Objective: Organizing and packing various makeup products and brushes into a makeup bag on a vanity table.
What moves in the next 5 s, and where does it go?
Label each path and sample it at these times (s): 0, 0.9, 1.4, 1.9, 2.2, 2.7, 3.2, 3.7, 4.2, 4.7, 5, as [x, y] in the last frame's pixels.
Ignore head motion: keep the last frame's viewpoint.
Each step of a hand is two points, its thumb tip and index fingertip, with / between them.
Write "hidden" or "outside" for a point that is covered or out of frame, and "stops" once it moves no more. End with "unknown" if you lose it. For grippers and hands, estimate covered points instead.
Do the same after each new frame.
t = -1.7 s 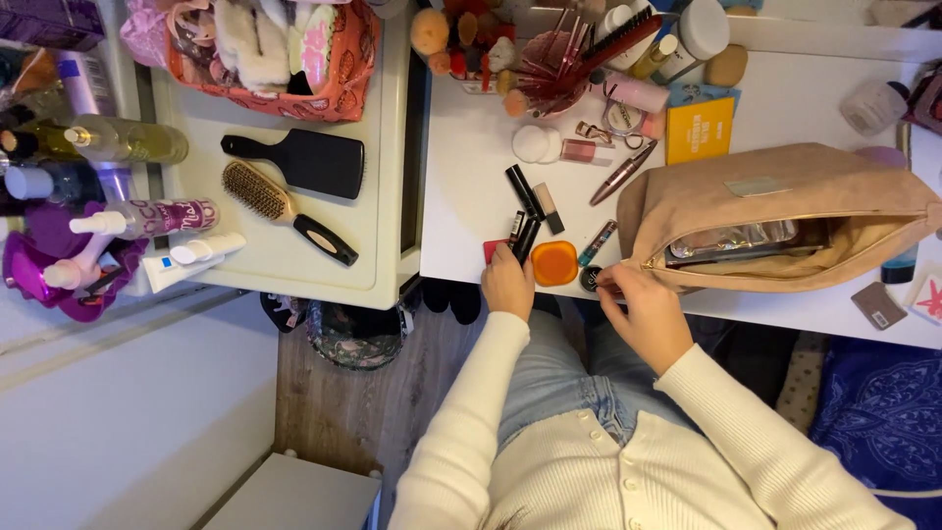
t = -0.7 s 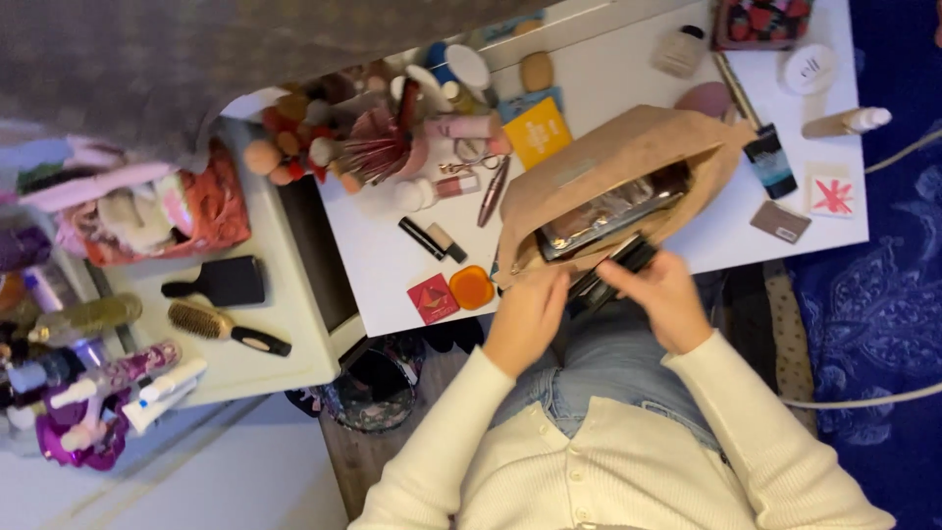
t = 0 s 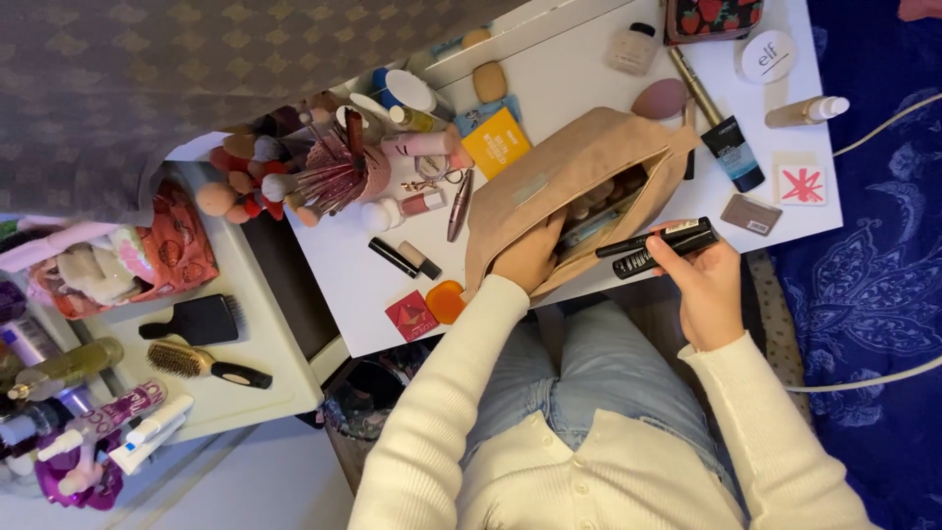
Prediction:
tan makeup bag: [577, 199] [555, 188] [555, 188] [560, 190] [564, 189] [571, 198] [571, 202] [575, 204] [565, 200] stops
bunch of black makeup tubes: [658, 247] [557, 184] [535, 187] [544, 186] [563, 184] stops
small brown rectangular compact: [751, 215] [751, 215] [751, 215] [751, 215] [751, 215] [748, 217] [742, 216] [733, 219] [592, 210] [516, 226] [515, 223]
left hand: [554, 252]/[569, 190] [500, 184]/[484, 171] [500, 184]/[484, 171] [500, 185]/[484, 171] [504, 188]/[487, 172] [507, 193]/[488, 179] stops
right hand: [646, 239]/[656, 230] [553, 213]/[549, 194] [546, 192]/[557, 178] [552, 199]/[565, 187] [589, 197]/[578, 192] [740, 234]/[755, 212] [745, 233]/[762, 202] [748, 240]/[783, 200] [607, 238]/[626, 209] [518, 243]/[519, 235] [524, 230]/[519, 221]

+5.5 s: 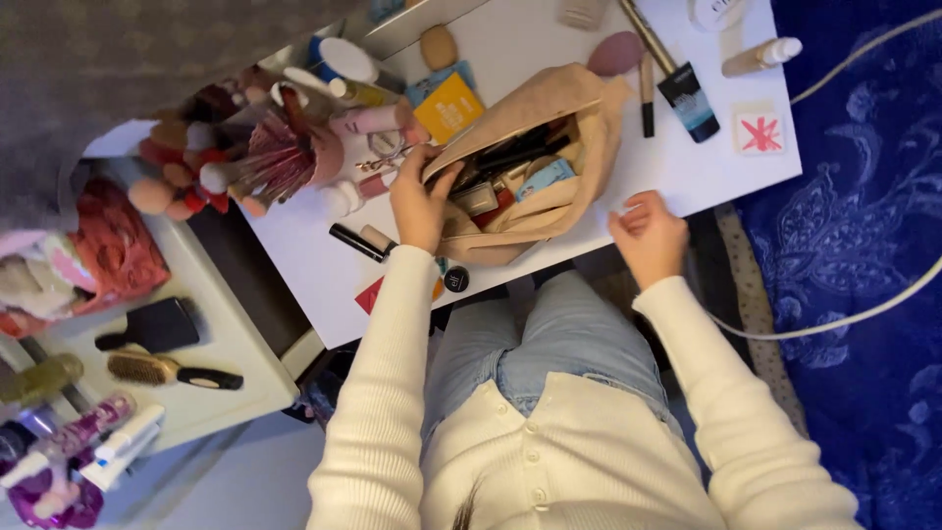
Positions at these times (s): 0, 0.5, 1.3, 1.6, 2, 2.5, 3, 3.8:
slim orange-gold makeup case: hidden [586, 217] [538, 192] [492, 170] [487, 168] [491, 167] stops
white square compact with pink star: [760, 134] [760, 134] [760, 134] [760, 134] [760, 134] [760, 134] [764, 142] [739, 141]
right hand: [614, 219]/[629, 209] [564, 228]/[567, 234] [514, 201]/[513, 189] [471, 181]/[484, 174] [476, 181]/[476, 180] [602, 177]/[604, 166] [742, 160]/[805, 140] [723, 155]/[781, 131]

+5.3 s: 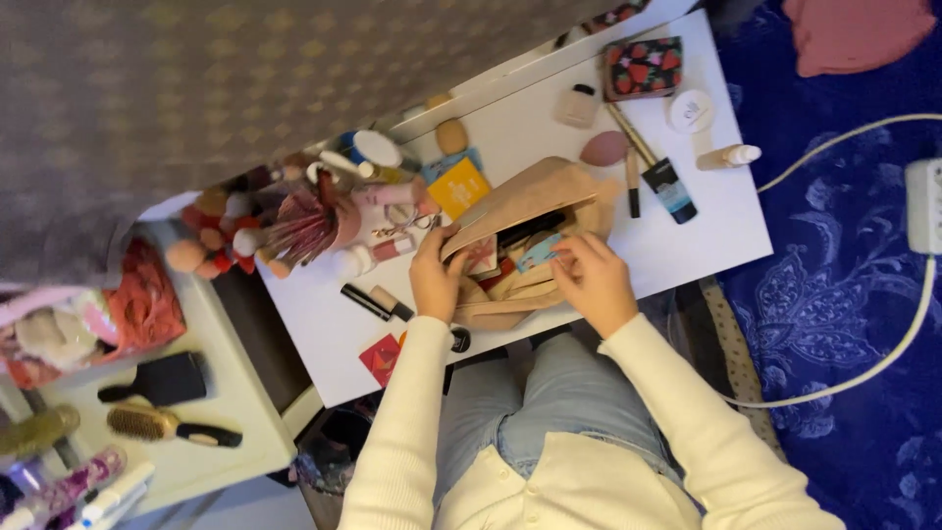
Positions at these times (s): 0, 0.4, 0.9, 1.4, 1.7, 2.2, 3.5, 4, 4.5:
tall foundation bottle with white pump: [727, 158] [727, 158] [727, 165] [756, 162] [670, 192] [520, 246] hidden hidden hidden
black and teal cosmetic tube: [670, 191] [670, 191] [670, 191] [670, 191] [670, 191] [670, 191] [670, 191] [665, 193] [595, 222]
right hand: [553, 264]/[553, 251] [702, 204]/[734, 191] [707, 169]/[741, 151] [754, 159]/[753, 146] [654, 203]/[661, 169] [510, 254]/[520, 234] [674, 231]/[679, 218] [664, 214]/[691, 192] [597, 235]/[621, 207]

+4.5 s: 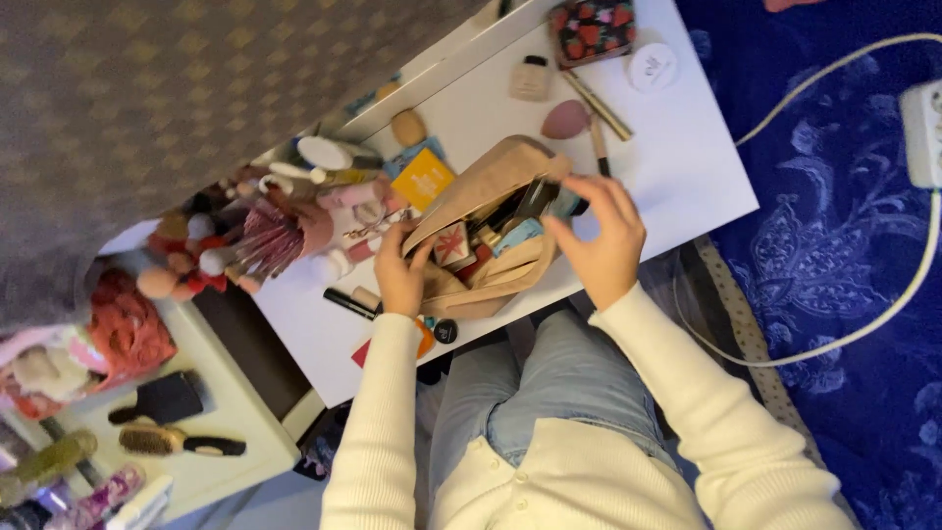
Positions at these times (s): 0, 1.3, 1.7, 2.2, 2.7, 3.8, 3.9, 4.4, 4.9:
black and teal cosmetic tube: [552, 199] [495, 231] stops
slim beige concealer with black cap: [599, 144] [599, 144] [599, 144] [602, 147] [618, 156] [484, 232] [488, 221] hidden hidden
right hand: [546, 213]/[563, 181] [577, 178]/[596, 182] [593, 164]/[617, 154] [600, 166]/[616, 160] [623, 164]/[610, 156] [491, 231]/[491, 219] [490, 218]/[503, 209] [488, 211]/[501, 189] [479, 207]/[505, 184]

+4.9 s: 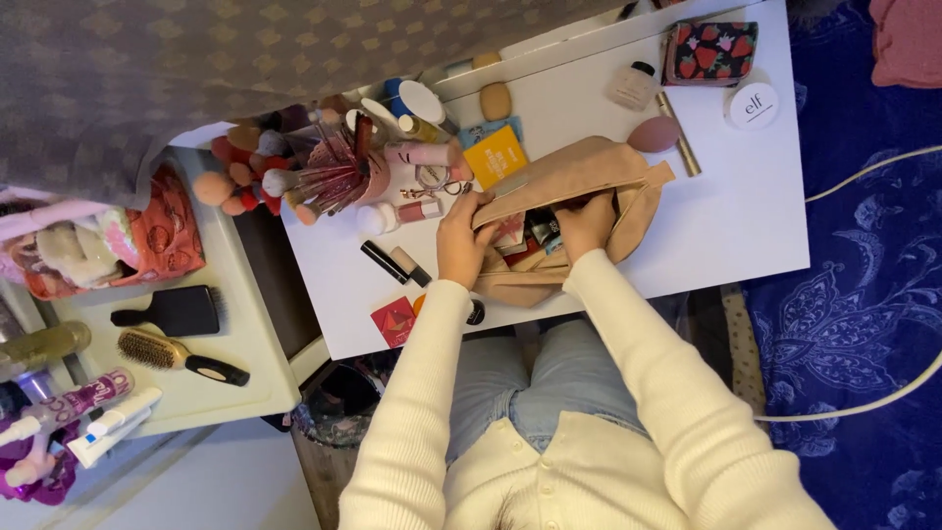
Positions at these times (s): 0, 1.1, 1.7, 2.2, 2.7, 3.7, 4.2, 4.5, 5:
round white e.l.f. powder jar: [754, 106] [754, 106] [754, 116] [760, 152] [610, 232] [590, 212] [601, 211] stops
right hand: [555, 197]/[586, 181] [729, 150]/[767, 138] [727, 130]/[791, 103] [727, 164]/[800, 137] [594, 259]/[633, 212] [612, 226]/[607, 220] [654, 242]/[653, 224] [713, 183]/[723, 169] [680, 167]/[699, 145]

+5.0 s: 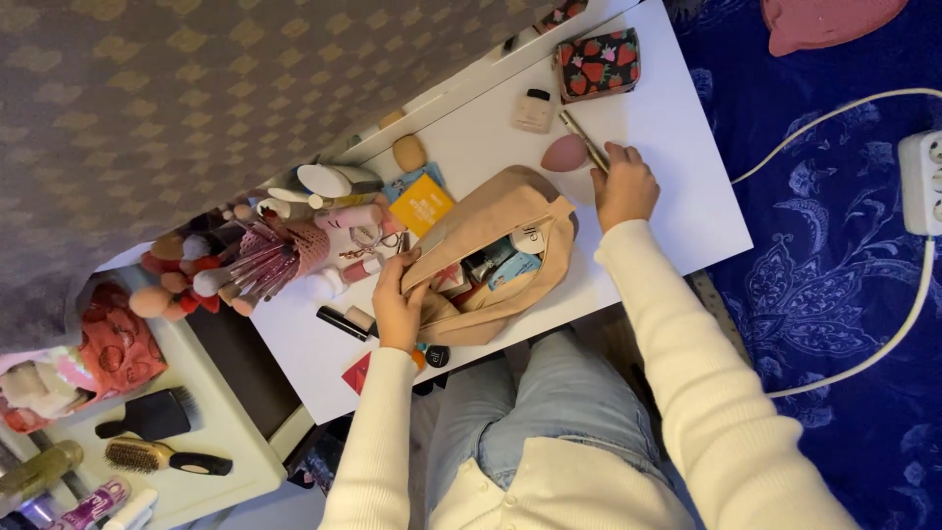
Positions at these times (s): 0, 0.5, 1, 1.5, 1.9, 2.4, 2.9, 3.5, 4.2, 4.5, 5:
tan makeup bag: [492, 255] [490, 255] [482, 262] [477, 261] [474, 262] [475, 260] [484, 256] [486, 254] [477, 260] stops
slim gold mascara tube: [586, 143] [596, 143] [538, 204] [471, 288] [476, 286] hidden hidden hidden hidden hidden hidden
squat beige bottle with black cap: [533, 110] [533, 110] [533, 110] [533, 110] [533, 110] [533, 110] [533, 110] [533, 115] [516, 163] [478, 273] [452, 280]
right hand: [596, 175]/[608, 151] [605, 176]/[614, 160] [553, 229]/[554, 213] [510, 286]/[501, 279] [500, 276]/[487, 276] [490, 269]/[492, 261] [535, 149]/[540, 121] [534, 136]/[539, 91] [514, 192]/[513, 139] [486, 295]/[463, 253] [454, 299]/[445, 267]

